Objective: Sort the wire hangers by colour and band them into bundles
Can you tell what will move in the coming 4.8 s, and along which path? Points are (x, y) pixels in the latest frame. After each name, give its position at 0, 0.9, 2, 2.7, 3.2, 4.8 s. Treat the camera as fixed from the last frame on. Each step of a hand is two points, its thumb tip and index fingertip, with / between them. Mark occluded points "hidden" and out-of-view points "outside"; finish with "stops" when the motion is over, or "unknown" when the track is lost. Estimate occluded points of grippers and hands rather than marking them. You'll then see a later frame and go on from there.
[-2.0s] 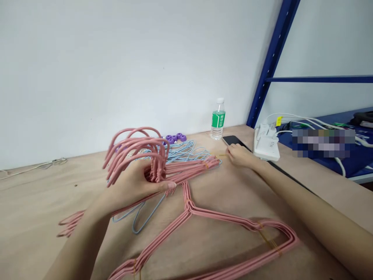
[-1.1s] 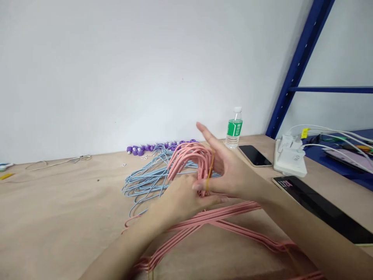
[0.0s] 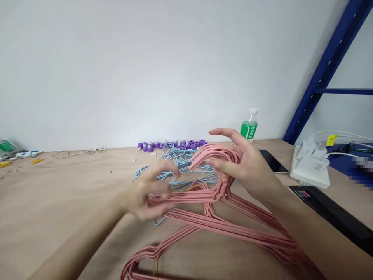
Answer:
bundle of pink wire hangers: (221, 199) (218, 206) (206, 192) (213, 216) (211, 215) (195, 221)
yellow rubber band: (197, 184) (200, 183) (207, 185) (195, 207) stops
left hand: (171, 199)/(166, 206) (178, 166)/(202, 152) (224, 213)/(233, 235) (178, 234)/(176, 236) (169, 231)/(173, 234) (178, 170)/(177, 170)
right hand: (205, 159)/(207, 135) (203, 161)/(202, 143) (224, 201)/(230, 214) (237, 220)/(244, 231) (238, 231)/(232, 230) (195, 164)/(191, 157)

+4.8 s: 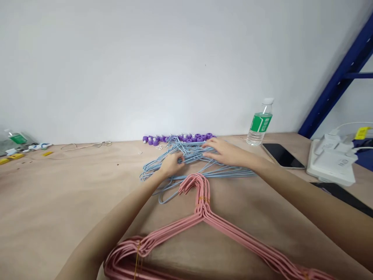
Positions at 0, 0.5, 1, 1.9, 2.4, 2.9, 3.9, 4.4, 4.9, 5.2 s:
bundle of blue wire hangers: (191, 159) (184, 157) (189, 153) (188, 151) (187, 155) (190, 153) stops
left hand: (185, 164)/(184, 163) (173, 151)/(172, 152) (176, 149)/(174, 149) (174, 144)/(174, 151) (175, 155)/(172, 156) (173, 152)/(172, 151) (171, 152)/(170, 154) (173, 154)/(170, 156) stops
right hand: (204, 157)/(199, 150) (195, 152)/(193, 154) (205, 147)/(200, 147) (203, 145)/(195, 142) (204, 150)/(195, 145) (205, 141)/(201, 141) (205, 145)/(197, 141) (203, 145)/(199, 143) (206, 144)/(200, 140) (206, 145)/(199, 143)

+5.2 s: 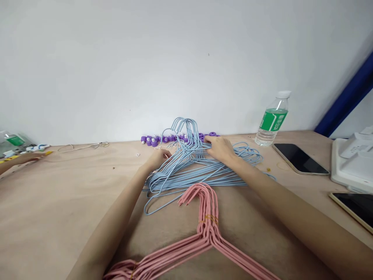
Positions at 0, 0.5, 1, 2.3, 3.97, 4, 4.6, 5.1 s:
bundle of blue wire hangers: (191, 156) (191, 157) (191, 158) (205, 135) (206, 214) (210, 221) (178, 189) (176, 189)
left hand: (173, 158)/(170, 160) (171, 155)/(172, 159) (171, 158)/(170, 161) (201, 145)/(194, 144) (240, 235)/(225, 201) (236, 230)/(222, 200) (198, 185)/(188, 177) (194, 184)/(186, 179)
right hand: (210, 147)/(202, 145) (206, 147)/(200, 144) (205, 150)/(199, 148) (214, 137)/(218, 132) (292, 201)/(266, 185) (292, 183)/(268, 174) (280, 160)/(284, 158) (279, 151)/(275, 155)

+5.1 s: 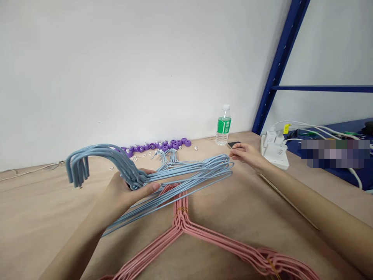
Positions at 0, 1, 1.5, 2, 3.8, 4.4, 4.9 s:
bundle of blue wire hangers: (147, 187) (139, 183) (146, 195) (136, 185) hidden (132, 180) (135, 199)
yellow rubber band: (231, 148) (227, 160) hidden hidden (216, 164) (221, 163) (210, 203)
left hand: (161, 179)/(156, 178) (146, 175)/(145, 176) (155, 200)/(158, 190) (145, 184)/(141, 179) unknown
right hand: (227, 149)/(225, 152) (221, 171)/(216, 143) (220, 195)/(206, 171) (199, 172)/(197, 181) (214, 149)/(215, 158) (220, 159)/(214, 154) (216, 211)/(196, 191)

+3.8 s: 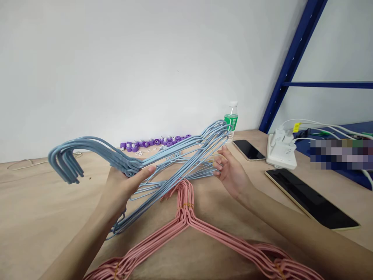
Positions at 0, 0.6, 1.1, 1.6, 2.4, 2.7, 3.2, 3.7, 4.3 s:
bundle of blue wire hangers: hidden (139, 171) (142, 189) (141, 179) (141, 166) (154, 170) (159, 179) (161, 181) (162, 181)
yellow rubber band: (220, 159) (226, 158) (214, 196) hidden hidden hidden hidden hidden hidden
yellow rubber band: hidden hidden (229, 162) (225, 157) (223, 153) (183, 151) (167, 148) (172, 151) (178, 151)
right hand: (220, 145)/(220, 154) (225, 154)/(219, 150) (219, 203)/(200, 184) (224, 141)/(226, 137) (221, 150)/(219, 152) (184, 148)/(186, 152) (167, 144)/(171, 149) (170, 148)/(176, 151) (180, 149)/(183, 142)

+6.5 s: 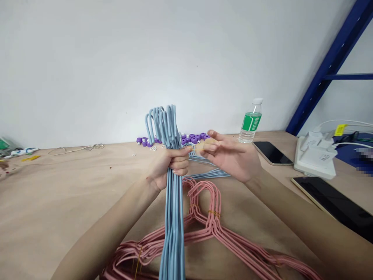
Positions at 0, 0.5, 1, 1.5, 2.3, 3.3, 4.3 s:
bundle of blue wire hangers: (174, 173) (177, 174) (147, 144) (149, 143) (147, 152) hidden (186, 177)
yellow rubber band: (201, 148) (212, 168) hidden hidden (218, 165) hidden (147, 221)
yellow rubber band: hidden hidden (254, 165) (254, 165) (254, 165) (252, 158) (216, 181)
left hand: (189, 151)/(187, 152) (186, 145)/(189, 149) (120, 108)/(133, 118) (116, 106)/(133, 115) (107, 118)/(126, 129) unknown
right hand: (214, 146)/(211, 138) (204, 185)/(187, 172) (232, 177)/(210, 177) (229, 161)/(208, 160) (204, 169)/(198, 157) (248, 160)/(252, 161) (223, 181)/(225, 188)

